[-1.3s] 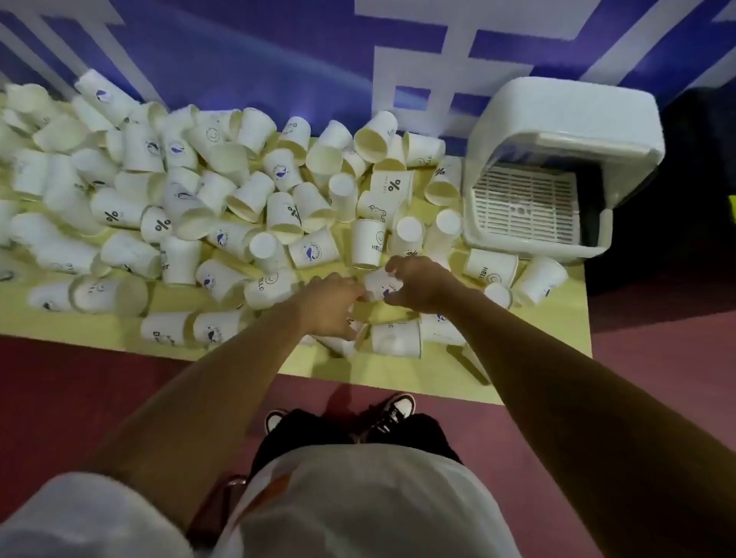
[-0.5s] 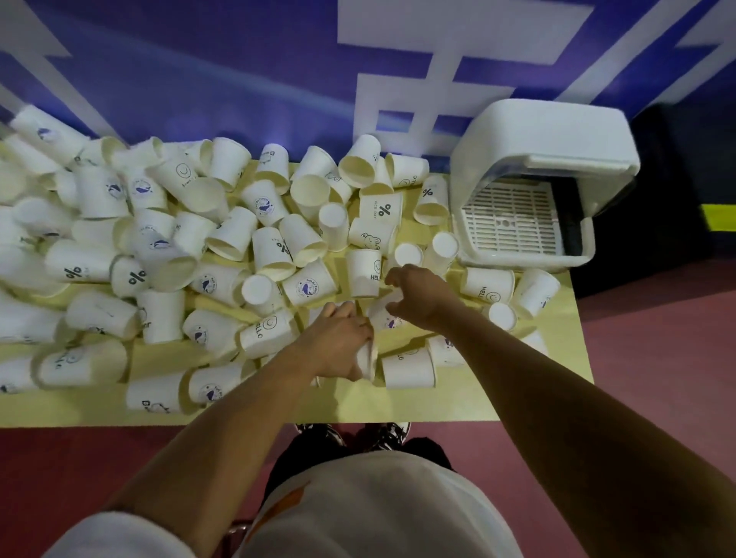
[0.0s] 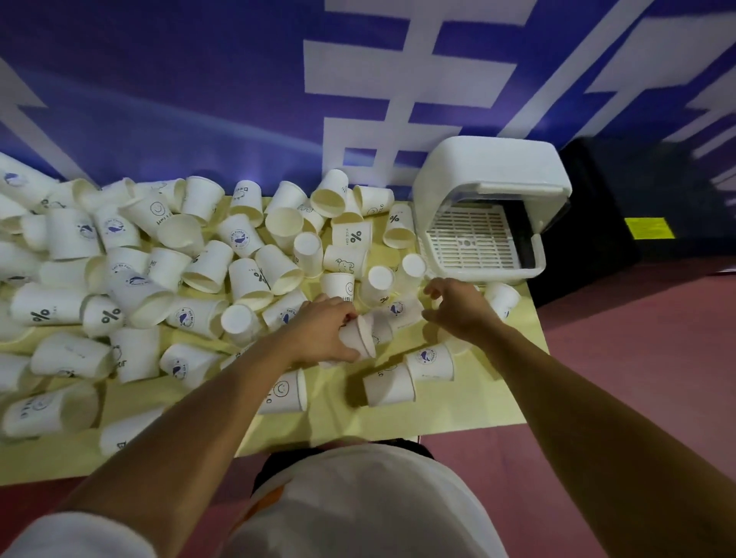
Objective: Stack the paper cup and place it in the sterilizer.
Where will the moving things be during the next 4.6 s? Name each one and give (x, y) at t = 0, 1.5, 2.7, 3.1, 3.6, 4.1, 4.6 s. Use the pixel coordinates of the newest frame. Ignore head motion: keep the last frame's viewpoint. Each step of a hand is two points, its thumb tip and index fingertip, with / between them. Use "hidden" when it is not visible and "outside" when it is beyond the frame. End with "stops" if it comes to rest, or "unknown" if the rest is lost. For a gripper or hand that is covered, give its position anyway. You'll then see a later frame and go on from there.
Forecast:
white paper cup: (354, 339) (468, 285) (428, 236) (423, 234) (420, 231) (427, 231) (435, 225)
white paper cup: hidden (545, 332) (470, 216) (461, 221) (459, 225) (467, 236) hidden
left hand: (361, 355)/(359, 315) (478, 293)/(460, 256) (432, 246)/(418, 214) (427, 243)/(412, 214) (425, 239)/(411, 211) (433, 243)/(418, 211) (447, 234)/(423, 204)
right hand: (424, 312)/(425, 291) (509, 343)/(521, 325) (447, 245)/(458, 216) (445, 248)/(453, 218) (443, 254)/(453, 224) (448, 265)/(461, 231) (455, 224)/(456, 219)

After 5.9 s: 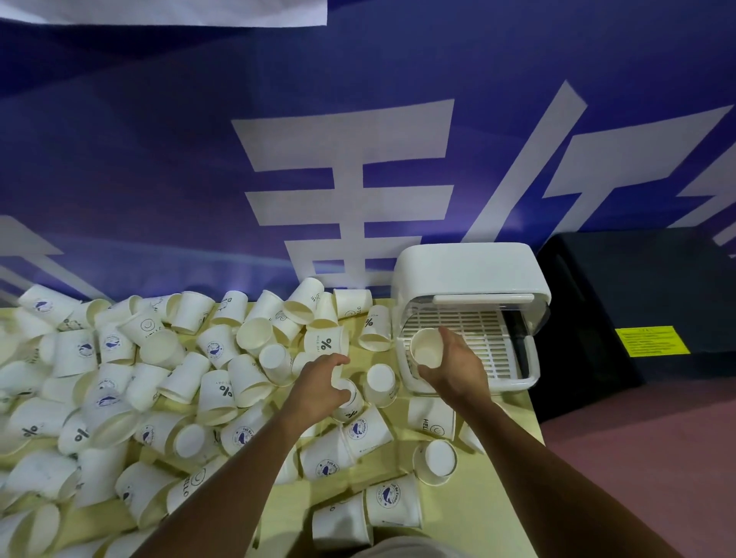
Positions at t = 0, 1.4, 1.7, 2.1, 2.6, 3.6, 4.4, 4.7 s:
white paper cup with percent sign: (346, 399) (346, 391) (343, 376) (334, 362) (335, 343) (356, 344) (370, 343) (370, 341)
white paper cup with smiley: (381, 384) (372, 385) (376, 367) (387, 352) (393, 339) (401, 346) (431, 341) (429, 350)
left hand: (345, 393)/(348, 359) (352, 400)/(352, 370) (347, 383)/(340, 353) (333, 371)/(319, 347) (335, 366)/(307, 354) (366, 374)/(343, 327) (380, 365)/(362, 331) (377, 363)/(362, 330)
right hand: (418, 366)/(438, 331) (380, 382)/(365, 359) (383, 371)/(377, 342) (391, 372)/(404, 344) (396, 365)/(419, 355) (391, 365)/(414, 332) (417, 358)/(445, 331) (418, 368)/(449, 344)

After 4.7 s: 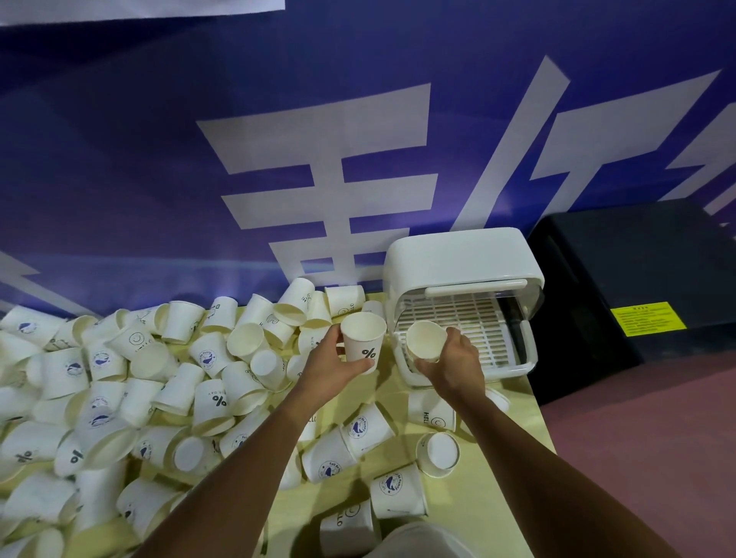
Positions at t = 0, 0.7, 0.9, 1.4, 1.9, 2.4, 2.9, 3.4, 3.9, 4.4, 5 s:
white paper cup with percent sign: (363, 339) (382, 352) (391, 355) (432, 338) (424, 346) stops
left hand: (372, 362)/(354, 329) (394, 375)/(374, 337) (400, 384)/(383, 342) (389, 380)/(372, 343) (380, 374)/(364, 343) (283, 382)/(284, 369) (98, 475)/(100, 465) outside outside outside outside
right hand: (415, 363)/(445, 336) (380, 352)/(406, 322) (383, 358)/(403, 335) (421, 353)/(450, 319) (410, 363)/(439, 334) (299, 369)/(304, 347) (136, 461)/(140, 416) outside outside outside outside

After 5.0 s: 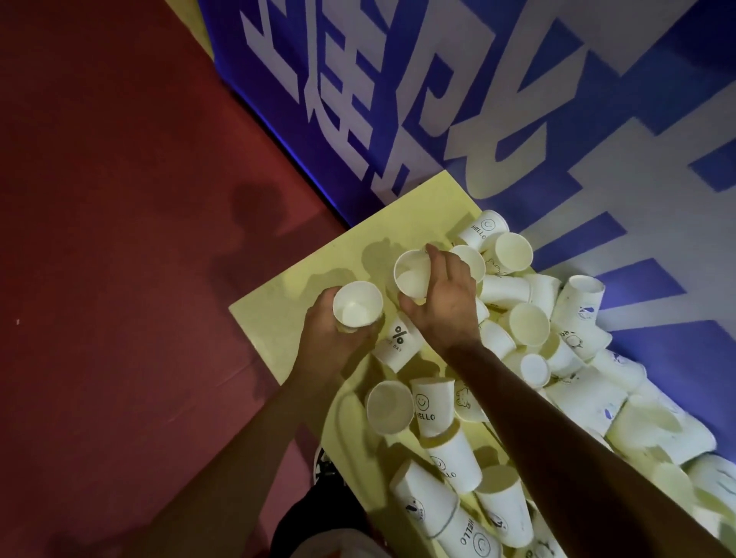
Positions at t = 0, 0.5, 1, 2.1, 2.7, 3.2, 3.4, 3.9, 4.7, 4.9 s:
white paper cup: (358, 307) (465, 350) outside outside outside outside outside outside outside outside
white paper cup with percent sign: (415, 275) (529, 352) outside outside outside outside outside hidden hidden hidden
left hand: (379, 326)/(352, 293) (485, 377)/(463, 330) outside/(673, 547) outside outside outside outside outside outside outside
right hand: (401, 295)/(431, 250) (517, 377)/(570, 333) outside outside outside outside outside outside outside outside

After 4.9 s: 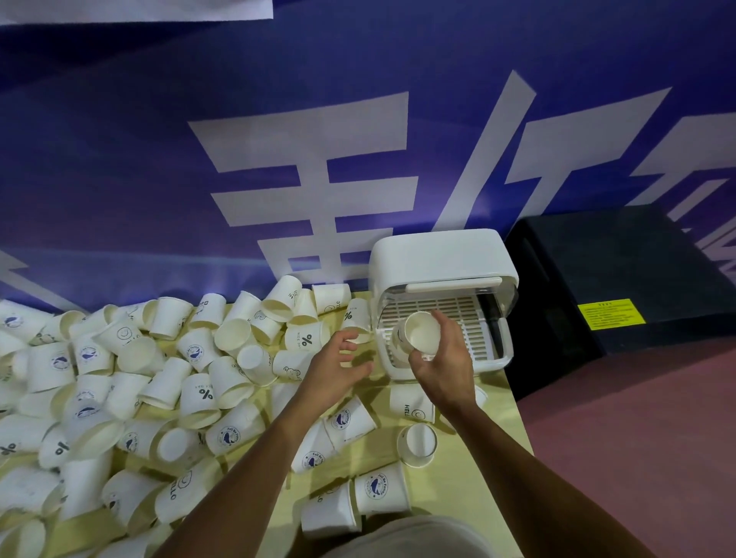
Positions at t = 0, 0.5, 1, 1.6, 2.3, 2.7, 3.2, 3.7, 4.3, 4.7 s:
white paper cup with blue logo: (350, 421) (350, 421) (350, 421) (356, 418) (360, 391) (351, 376) (351, 366) (349, 361) (359, 362) (369, 366)
white paper cup with black drawing: (416, 444) (416, 444) (416, 444) (416, 440) (406, 389) (397, 380) (417, 338) (413, 330) (412, 341) (412, 339)
left hand: (374, 361)/(360, 334) (368, 364)/(356, 341) (374, 403)/(365, 379) (362, 438)/(343, 397) (371, 406)/(350, 375) (364, 386)/(344, 356) (360, 373)/(337, 345) (358, 372)/(340, 346) (368, 372)/(350, 344) (374, 378)/(362, 347)
right hand: (415, 354)/(433, 315) (407, 353)/(419, 330) (430, 391)/(428, 392) (403, 449)/(419, 414) (410, 398)/(431, 390) (393, 389)/(422, 377) (411, 354)/(439, 327) (396, 346)/(427, 324) (402, 345)/(424, 323) (365, 358)/(388, 332)

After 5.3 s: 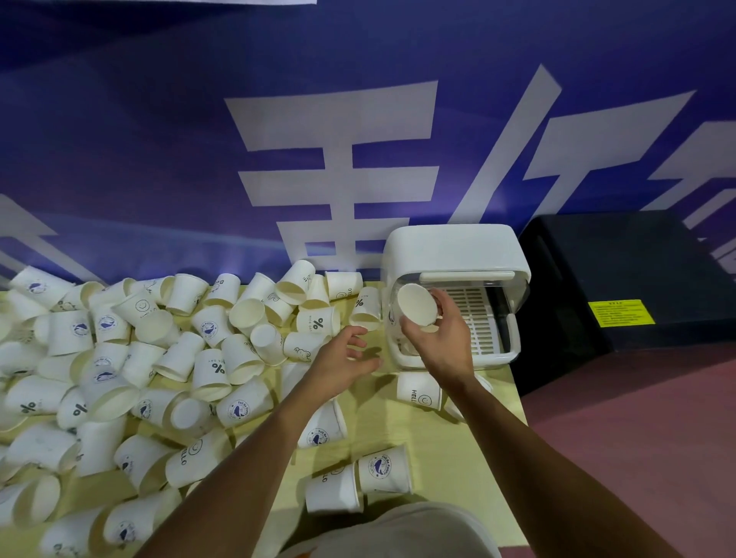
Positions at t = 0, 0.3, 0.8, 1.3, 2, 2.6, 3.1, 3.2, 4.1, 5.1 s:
white paper cup with blue logo: (415, 307) (426, 313) (422, 324) (419, 328) (419, 328) (419, 328) (419, 328) (419, 328) hidden hidden
white paper cup with blue logo: (322, 426) (322, 426) (322, 426) (322, 426) (322, 426) (321, 427) (327, 414) (332, 402) (430, 317) (417, 326)
white paper cup with blue logo: hidden hidden hidden hidden hidden (264, 448) (277, 436) (284, 429) (353, 366) (351, 340)
left hand: (384, 360)/(369, 331) (382, 358)/(368, 332) (380, 356)/(366, 332) (369, 370)/(358, 347) (310, 427)/(299, 402) (277, 468)/(276, 422) (284, 457)/(281, 412) (291, 448)/(285, 406) (360, 385)/(345, 347) (358, 355)/(339, 321)
right hand: (401, 317)/(427, 291) (413, 322)/(440, 297) (411, 338)/(440, 310) (395, 350)/(401, 329) (331, 432)/(339, 391) (337, 445)/(331, 403) (327, 436)/(343, 395) (327, 423)/(348, 382) (415, 325)/(451, 297) (407, 336)/(431, 310)

